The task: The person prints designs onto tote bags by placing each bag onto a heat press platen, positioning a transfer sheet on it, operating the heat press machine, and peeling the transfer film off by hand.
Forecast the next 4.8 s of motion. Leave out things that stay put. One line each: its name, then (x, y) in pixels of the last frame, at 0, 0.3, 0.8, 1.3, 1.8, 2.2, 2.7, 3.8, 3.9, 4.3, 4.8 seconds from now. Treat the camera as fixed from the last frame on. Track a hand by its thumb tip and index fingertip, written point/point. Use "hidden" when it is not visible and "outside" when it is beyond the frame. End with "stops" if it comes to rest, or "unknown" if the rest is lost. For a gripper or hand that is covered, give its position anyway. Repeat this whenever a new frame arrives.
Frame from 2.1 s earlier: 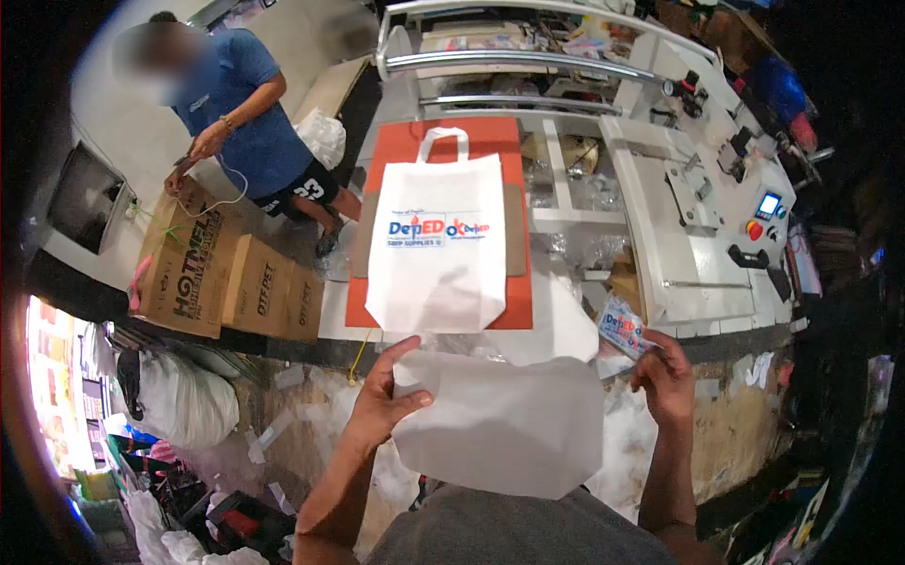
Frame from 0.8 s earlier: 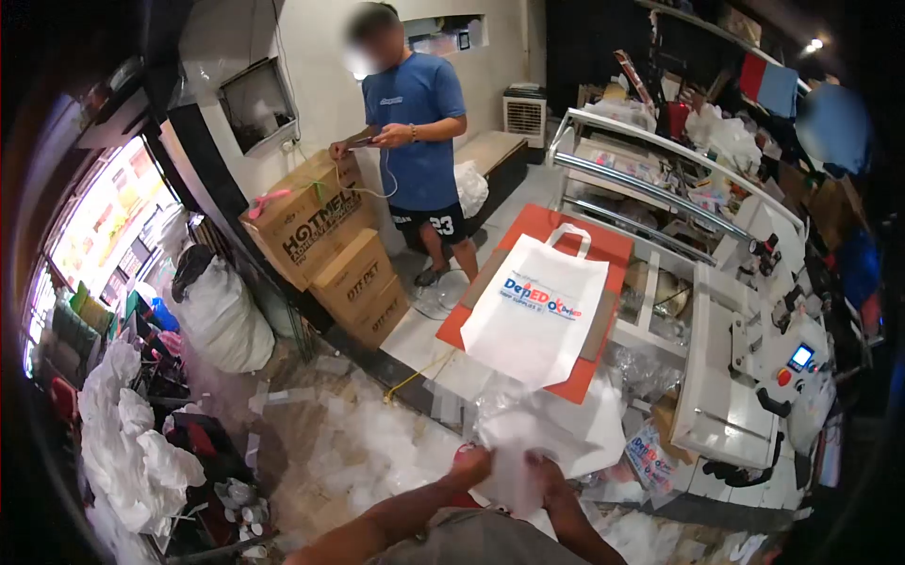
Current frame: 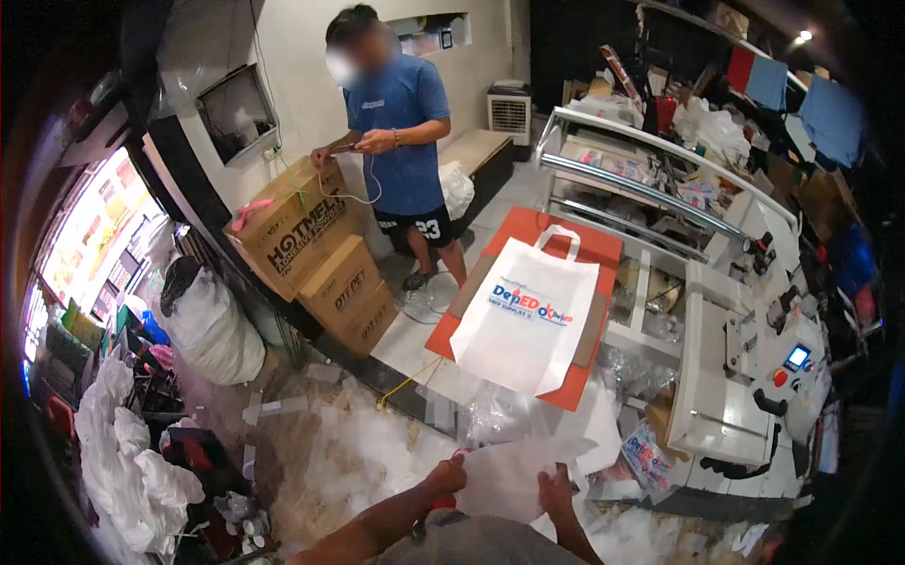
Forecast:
white tote bag: (509, 477) (530, 450) (561, 191) (529, 315) (526, 311) (534, 309) (531, 318) stops
left hand: (471, 470)/(460, 456) (473, 424)/(474, 387) (432, 173)/(430, 143) (468, 313)/(475, 298) (471, 306)/(478, 289) (469, 310)/(478, 295) (469, 315)/(477, 299) (462, 308)/(463, 290) (430, 305)/(426, 292) (409, 464)/(403, 460) (466, 483)/(459, 482)
right hand: (540, 470)/(552, 462) (597, 450)/(614, 429) (663, 217)/(671, 191) (566, 346)/(570, 338) (572, 312)/(572, 301) (572, 344)/(572, 336) (568, 352)/(570, 344) (569, 353)/(588, 341) (606, 388)/(617, 379) (645, 498)/(650, 497) (658, 505)/(660, 504)

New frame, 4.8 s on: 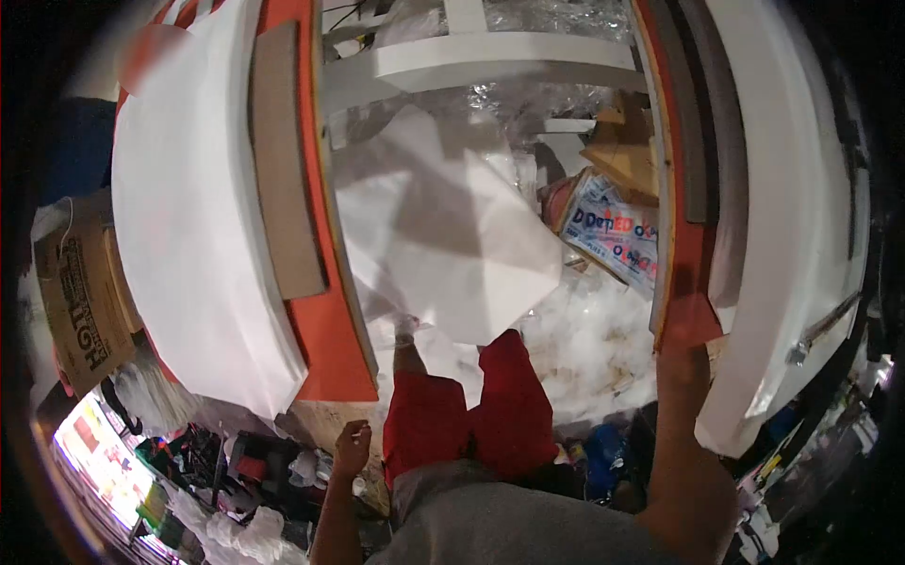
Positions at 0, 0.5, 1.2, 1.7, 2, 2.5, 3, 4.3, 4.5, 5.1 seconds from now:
sliding heat press head: (785, 212) (785, 212) (785, 212) (785, 212) (785, 212) (785, 212) (785, 212) outside (302, 5) (109, 211)
logo transfer film: hidden (399, 511) (85, 313) (82, 321) (86, 319) (87, 313) (74, 351) (74, 351) (74, 351) hidden
left hand: (368, 425)/(364, 419) (383, 496)/(381, 455) (113, 240)/(106, 221) (129, 322)/(103, 298) (131, 315)/(107, 287) (131, 312)/(108, 282) (173, 363)/(157, 351) (273, 372)/(270, 370) (299, 390)/(297, 388) (414, 457)/(409, 455)
right hand: (652, 297)/(656, 292) (497, 440)/(494, 430) (168, 329)/(133, 298) (193, 298)/(180, 246) (195, 303)/(179, 253) (195, 300)/(181, 249) (751, 451)/(764, 425) unknown

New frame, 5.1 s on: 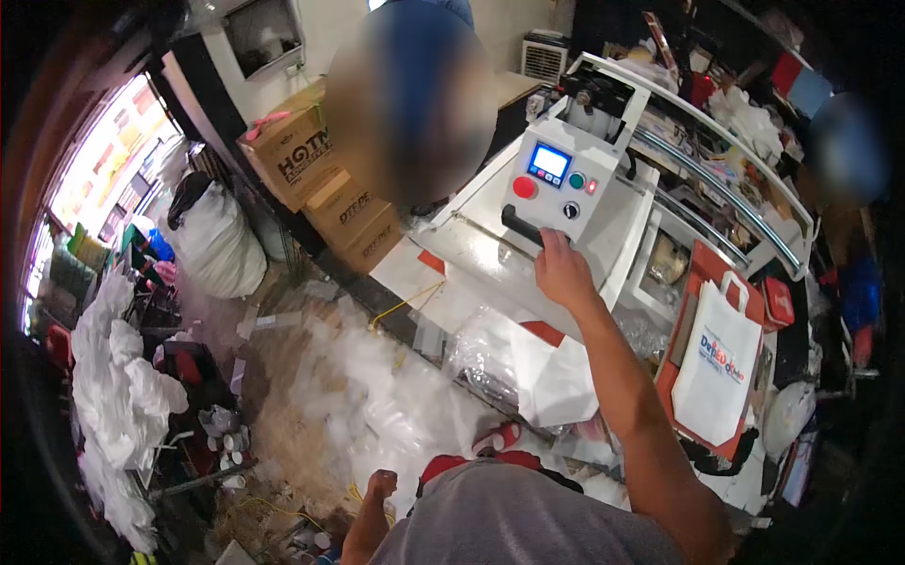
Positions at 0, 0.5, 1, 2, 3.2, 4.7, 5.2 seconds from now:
white tote bag: (559, 381) (559, 381) (559, 381) (559, 381) (563, 369) (573, 406) (777, 383)
sliding heat press head: (544, 212) (559, 192) stops
left hand: (399, 476)/(395, 473) (397, 507)/(396, 507) (552, 431)/(549, 429) (729, 320)/(724, 317) (483, 488)/(477, 486) (538, 418)/(515, 388) (807, 305)/(819, 265)
right hand: (543, 252)/(545, 228) (593, 408)/(589, 402) (742, 431)/(738, 432) (746, 402)/(755, 394) (588, 392)/(601, 388) (615, 415)/(620, 399) (823, 386)/(825, 366)

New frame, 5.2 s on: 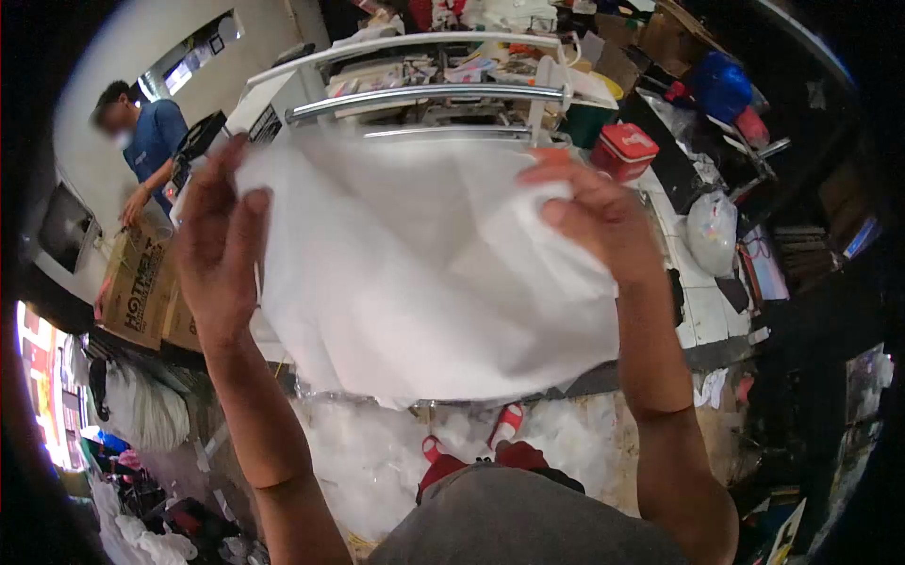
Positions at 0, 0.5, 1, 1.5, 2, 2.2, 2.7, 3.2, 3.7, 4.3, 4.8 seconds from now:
white tote bag: (431, 268) (519, 250) (523, 256) (524, 254) (518, 260) (518, 262) (524, 253) (524, 258) (525, 256) (523, 265) (523, 265)
left hand: (254, 190)/(233, 137) (467, 241)/(460, 232) (468, 267)/(464, 249) (478, 256)/(475, 234) (503, 197)/(499, 177) (501, 198)/(495, 178) (473, 283)/(467, 267) (469, 296)/(461, 293) (471, 295)/(459, 291) (433, 303)/(428, 297) (395, 490)/(390, 493)
right hand: (541, 211)/(524, 178) (574, 256)/(573, 240) (581, 273)/(583, 259) (579, 247)/(583, 229) (543, 236)/(544, 214) (543, 239)/(544, 215) (565, 232)/(570, 214) (581, 288)/(594, 280) (581, 289)/(593, 283) (617, 308)/(619, 311) (529, 362)/(535, 355)

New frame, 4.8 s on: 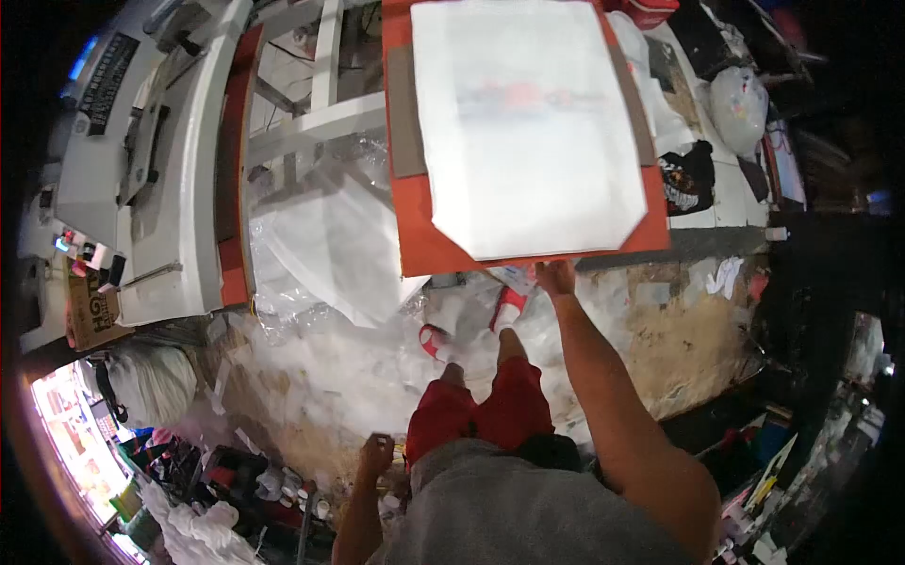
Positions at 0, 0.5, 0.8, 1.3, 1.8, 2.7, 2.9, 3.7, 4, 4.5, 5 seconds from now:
logo transfer film: hidden hidden hidden (534, 262) (534, 279) (522, 84) (525, 82) stops
left hand: (390, 433)/(385, 434) (366, 445)/(363, 443) (370, 437)/(369, 435) (383, 427)/(380, 424) (417, 406)/(409, 389) (441, 82)/(427, 74) (445, 78)/(426, 67) (467, 136)/(462, 105) (468, 136)/(461, 107) (294, 197)/(293, 185) (132, 242)/(118, 248)
right hand: (535, 252)/(544, 241) (515, 233)/(522, 219) (533, 235)/(540, 219) (554, 243)/(557, 249) (573, 311)/(573, 305) (608, 126)/(615, 86) (589, 144)/(596, 105) (593, 144)/(600, 108) (595, 143)/(602, 107) (707, 178)/(717, 163) (699, 301)/(697, 305)

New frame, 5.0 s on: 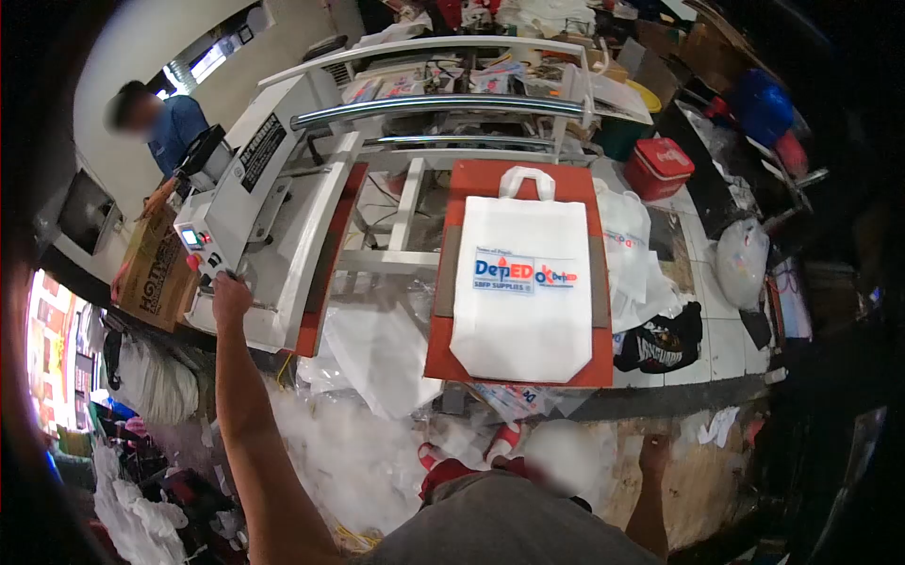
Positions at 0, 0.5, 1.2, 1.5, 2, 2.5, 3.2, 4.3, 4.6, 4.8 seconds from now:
sliding heat press head: (252, 219) (300, 234) (447, 240) (495, 238) (537, 251) stops
logo transfer film: hidden hidden (273, 267) (273, 267) (273, 267) (273, 267) (246, 241) hidden hidden hidden
left hand: (240, 274)/(225, 270) (298, 301)/(280, 280) (330, 529)/(328, 528) (320, 501)/(317, 498) (283, 425)/(285, 423) (260, 296)/(260, 282) (214, 222)/(217, 222) (223, 306)/(221, 303) (235, 303)/(233, 303) (239, 310)/(240, 310)
right hand: (650, 431)/(651, 436) (573, 341)/(575, 334) (379, 315)/(400, 310) (425, 314)/(439, 315) (425, 325)/(423, 317) (291, 298)/(301, 285) (298, 300)/(310, 281) (417, 429)/(424, 432) (447, 477)/(450, 483) (434, 465)/(441, 467)

